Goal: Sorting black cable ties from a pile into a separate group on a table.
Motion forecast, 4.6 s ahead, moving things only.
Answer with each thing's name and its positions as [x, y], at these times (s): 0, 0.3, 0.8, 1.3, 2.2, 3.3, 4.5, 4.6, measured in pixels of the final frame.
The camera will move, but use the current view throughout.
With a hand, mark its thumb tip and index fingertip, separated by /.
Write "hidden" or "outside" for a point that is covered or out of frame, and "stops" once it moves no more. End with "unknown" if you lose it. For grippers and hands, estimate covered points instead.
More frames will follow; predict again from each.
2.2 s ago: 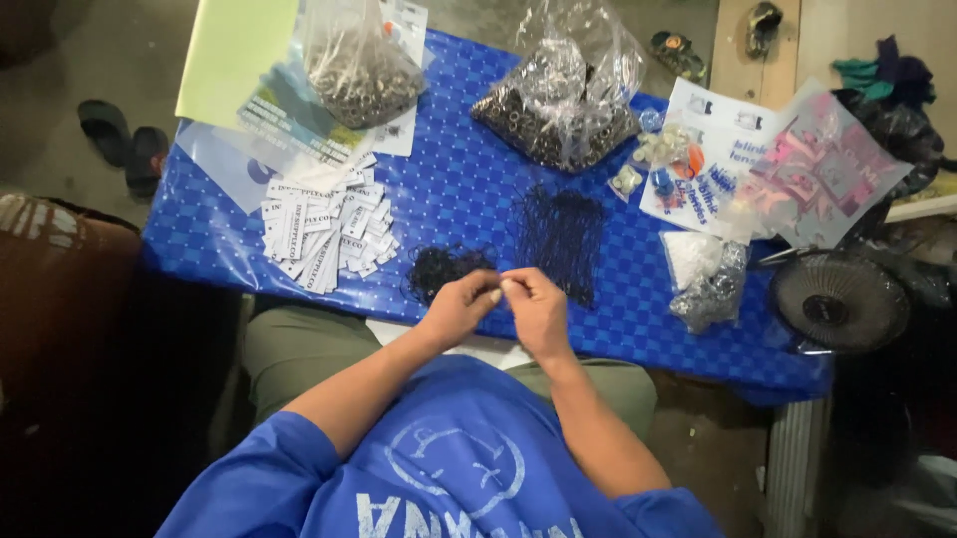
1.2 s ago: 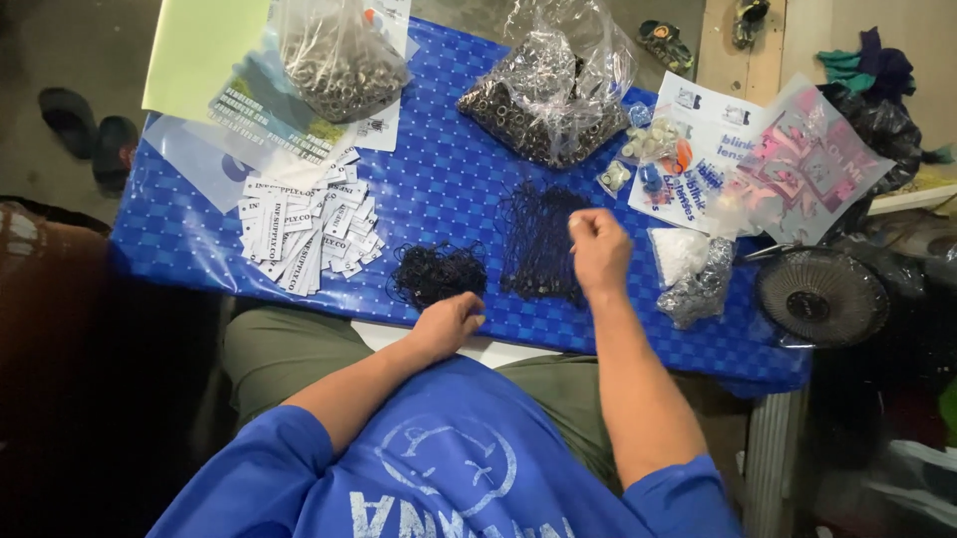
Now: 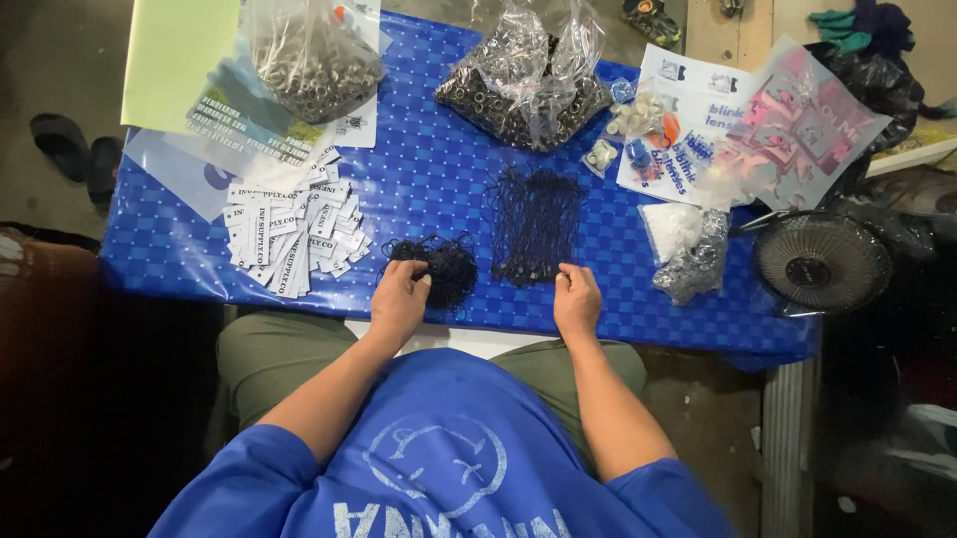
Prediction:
thin black cable tie: hidden hidden hidden hidden [465, 276] [469, 286] [536, 271] [545, 274]
left hand: [427, 281]/[424, 268] [422, 281]/[420, 268] [428, 316]/[443, 283] [422, 286]/[431, 277] [417, 257]/[422, 255] [465, 287]/[465, 284] [425, 260]/[425, 268] [423, 260]/[423, 267]
right hand: [564, 275]/[562, 269] [563, 280]/[562, 271] [463, 313]/[456, 285] [458, 319]/[454, 289] [471, 277]/[468, 279] [468, 292]/[464, 300] [541, 268]/[536, 258] [550, 267]/[547, 259]

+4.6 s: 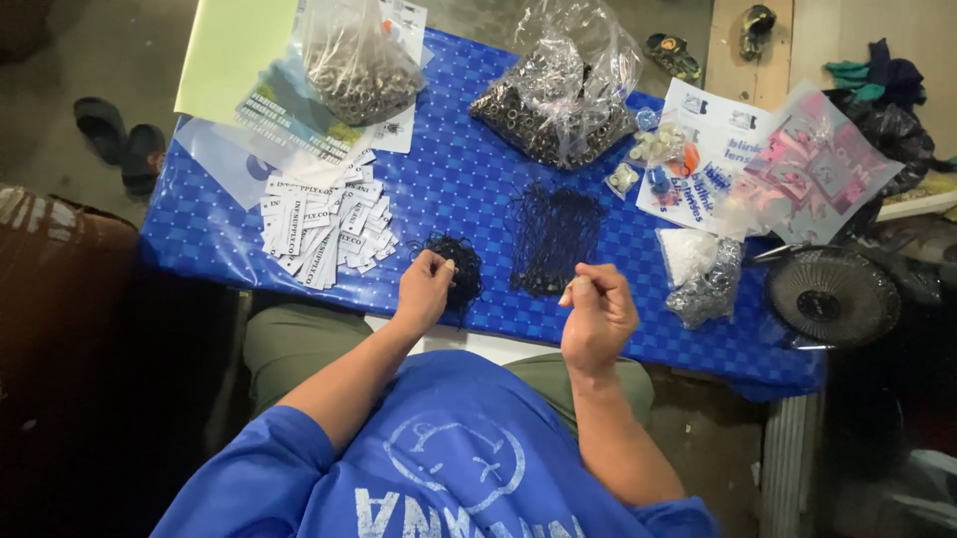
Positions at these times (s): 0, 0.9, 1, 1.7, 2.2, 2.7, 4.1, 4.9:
thin black cable tie: [573, 282] [509, 268] [506, 269] [607, 208] [583, 251] hidden hidden hidden
thin black cable tie: hidden hidden hidden hidden hidden hidden [591, 224] [562, 258]
left hand: [448, 264]/[447, 271] [481, 238]/[489, 250] [485, 250]/[484, 257] [448, 274]/[446, 279] [456, 277]/[456, 283] [468, 287]/[465, 291] [471, 301]/[472, 288] [459, 295]/[457, 280]
right hand: [578, 277]/[577, 268] [534, 286]/[528, 278] [527, 285]/[522, 276] [616, 197]/[613, 190] [584, 278]/[586, 274] [564, 294]/[568, 285] [596, 216]/[593, 213] [565, 284]/[565, 281]

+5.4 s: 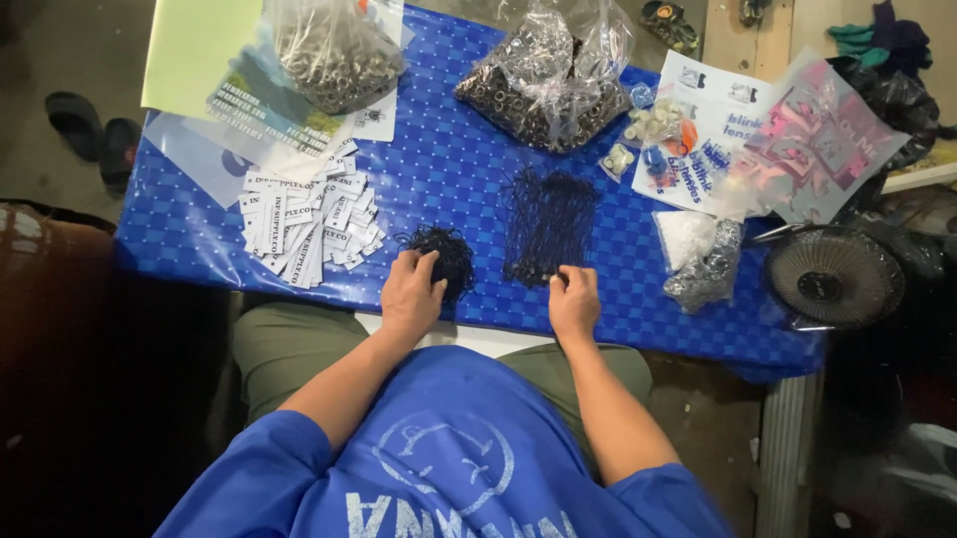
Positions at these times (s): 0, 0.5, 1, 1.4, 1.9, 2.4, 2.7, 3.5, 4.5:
tangled bunch of black cable ties: [441, 262] [443, 269] [454, 276] [451, 274] stops
thin black cable tie: hidden hidden hidden [494, 285] [484, 284] stops
left hand: [442, 284]/[433, 256] [427, 278]/[426, 268] [441, 267]/[443, 260] [422, 263]/[422, 256] [482, 301]/[487, 268] [474, 296]/[470, 289] [464, 283]/[462, 285] [457, 272]/[458, 276] [468, 294]/[474, 258]
right hand: [559, 280]/[563, 273] [462, 307]/[461, 286] [484, 292]/[479, 285] [504, 290]/[501, 286] [486, 286]/[486, 284] [485, 285]/[482, 289] [480, 290]/[484, 280] [491, 286]/[491, 285] [484, 289]/[483, 284]

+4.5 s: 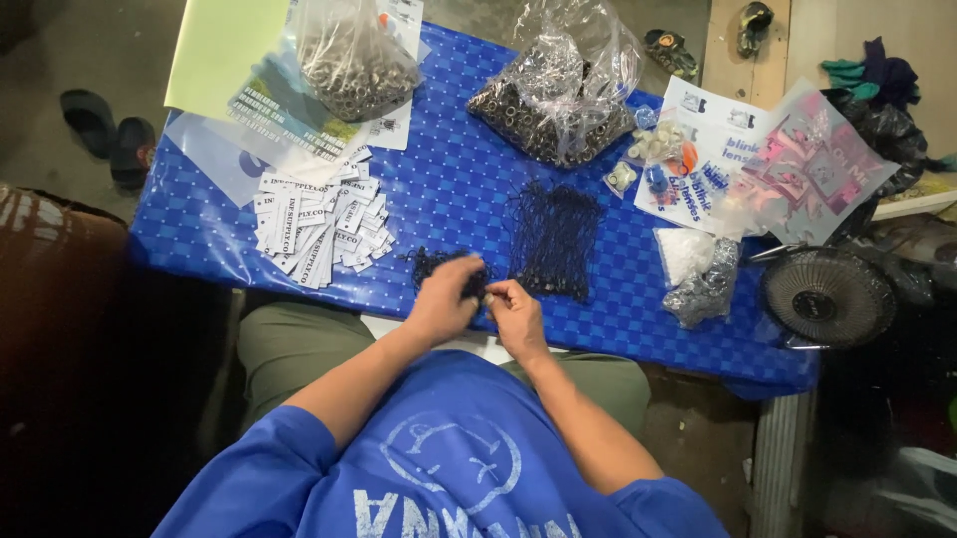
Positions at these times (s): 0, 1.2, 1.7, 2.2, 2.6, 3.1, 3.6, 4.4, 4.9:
thin black cable tie: [484, 293] [583, 240] [575, 231] [539, 258] [534, 259] hidden hidden hidden hidden
left hand: [473, 300]/[481, 265] [466, 296]/[464, 292] [456, 290]/[454, 287] [457, 293]/[454, 288] [453, 295]/[449, 289] [436, 295]/[435, 286] [457, 270]/[457, 265] [432, 243]/[430, 242] [452, 274]/[444, 257]
right hand: [488, 296]/[487, 291] [588, 230]/[585, 231] [585, 214]/[586, 213] [540, 284]/[545, 282] [532, 284]/[538, 283] [469, 326]/[470, 297] [469, 305]/[472, 293] [504, 317]/[502, 314] [492, 310]/[490, 302]

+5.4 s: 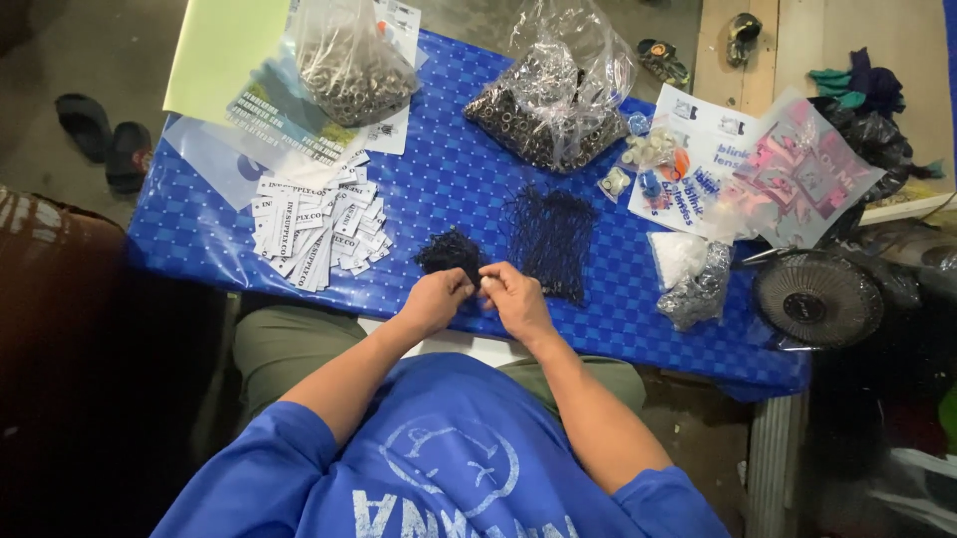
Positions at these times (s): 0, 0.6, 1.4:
thin black cable tie: [477, 281] [479, 275] [532, 268]
left hand: [471, 288]/[468, 290] [453, 268]/[450, 271] [435, 290]/[446, 291]
right hand: [487, 282]/[480, 276] [488, 272]/[485, 274] [537, 262]/[538, 265]

